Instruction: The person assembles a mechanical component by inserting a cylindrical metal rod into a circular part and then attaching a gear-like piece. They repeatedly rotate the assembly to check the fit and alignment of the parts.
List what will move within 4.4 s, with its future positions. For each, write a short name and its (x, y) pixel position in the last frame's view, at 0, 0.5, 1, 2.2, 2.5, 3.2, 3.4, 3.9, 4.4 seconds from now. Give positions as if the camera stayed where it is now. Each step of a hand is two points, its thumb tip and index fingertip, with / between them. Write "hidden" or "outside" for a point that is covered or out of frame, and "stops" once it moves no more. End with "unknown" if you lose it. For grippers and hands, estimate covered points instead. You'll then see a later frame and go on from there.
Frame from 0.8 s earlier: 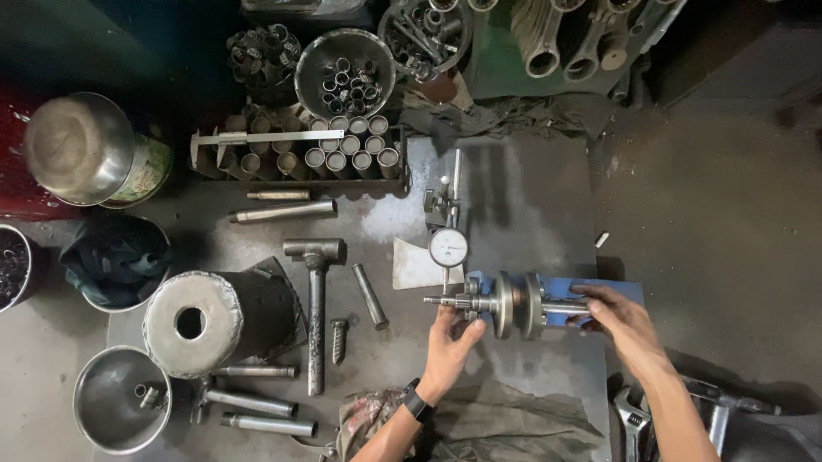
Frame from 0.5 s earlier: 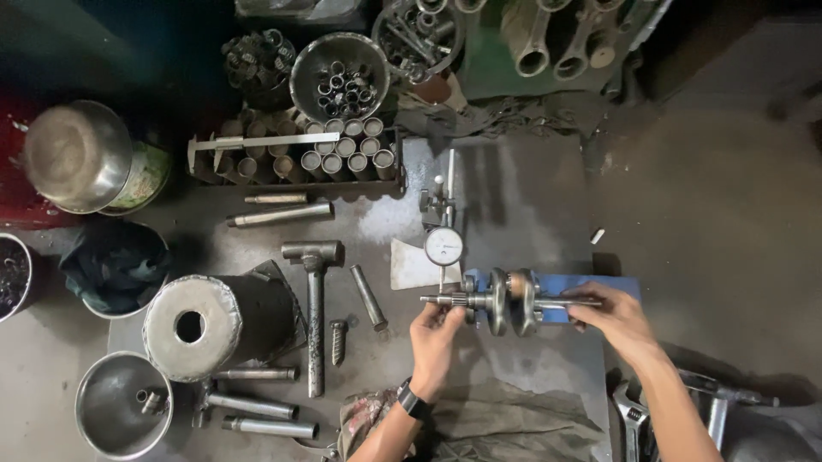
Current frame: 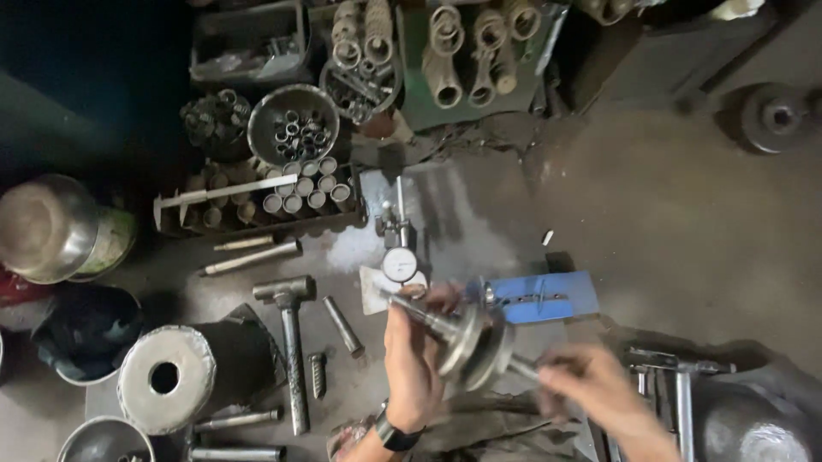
steel crankshaft assembly with copper-colored connecting rod: (474, 346) (497, 353) (736, 377) (659, 411) (485, 343) (472, 328) stops
left hand: (400, 304)/(422, 293) (440, 292)/(469, 297) (679, 344)/(678, 315) (561, 392)/(566, 383) (420, 349)/(424, 343) (421, 342)/(425, 339) (422, 343)/(425, 337) (438, 352)/(424, 321) (434, 350)/(426, 323)
right hand: (547, 368)/(543, 378) (554, 331)/(518, 295) (776, 402)/(762, 394) (672, 450)/(699, 339) (538, 356)/(544, 330) (514, 333)/(512, 317) (513, 336)/(512, 318) (543, 312)/(538, 325) (536, 326)/(535, 324)

